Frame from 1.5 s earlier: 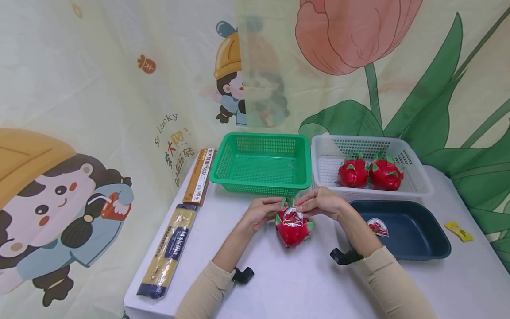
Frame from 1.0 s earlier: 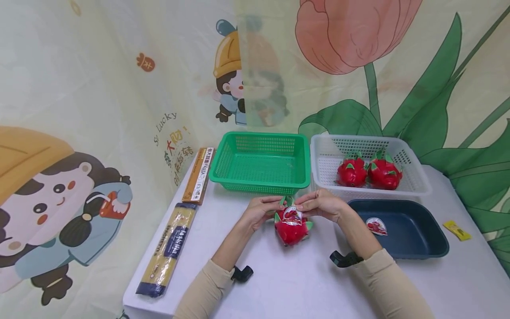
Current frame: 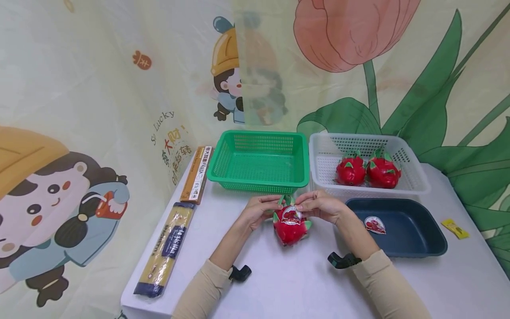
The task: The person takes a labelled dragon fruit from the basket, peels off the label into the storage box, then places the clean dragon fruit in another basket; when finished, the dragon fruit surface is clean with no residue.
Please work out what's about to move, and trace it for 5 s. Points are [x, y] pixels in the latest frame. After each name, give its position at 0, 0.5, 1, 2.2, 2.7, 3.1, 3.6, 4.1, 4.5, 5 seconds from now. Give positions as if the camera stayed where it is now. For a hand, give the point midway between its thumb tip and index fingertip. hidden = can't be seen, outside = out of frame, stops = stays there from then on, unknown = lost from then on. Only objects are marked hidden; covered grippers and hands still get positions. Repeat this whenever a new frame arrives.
red and white fruit label: [292, 215] [291, 215] [292, 215] [323, 205] [360, 203] [384, 211] [395, 217] [397, 225] stops
right hand: [296, 205] [296, 205] [297, 205] [325, 191] [364, 191] [383, 198] [394, 207] [396, 212] [395, 214] [400, 215]

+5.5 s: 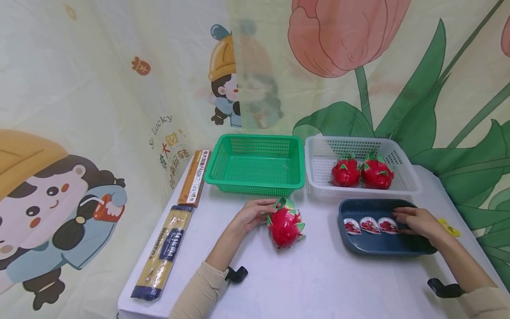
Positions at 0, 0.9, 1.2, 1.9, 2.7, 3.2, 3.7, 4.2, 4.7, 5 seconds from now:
red dragon fruit: [284, 228] [284, 227] [284, 227] [285, 227] [287, 227] [292, 227] [310, 228] [330, 196] [331, 174] [330, 167]
left hand: [275, 206] [276, 206] [276, 205] [276, 205] [277, 206] [274, 202] [278, 200] [295, 195] [310, 194] [312, 189]
right hand: [397, 213] [352, 195] [327, 199] [297, 212] [291, 213] [298, 214] [317, 213] [339, 184] [340, 162] [339, 156]

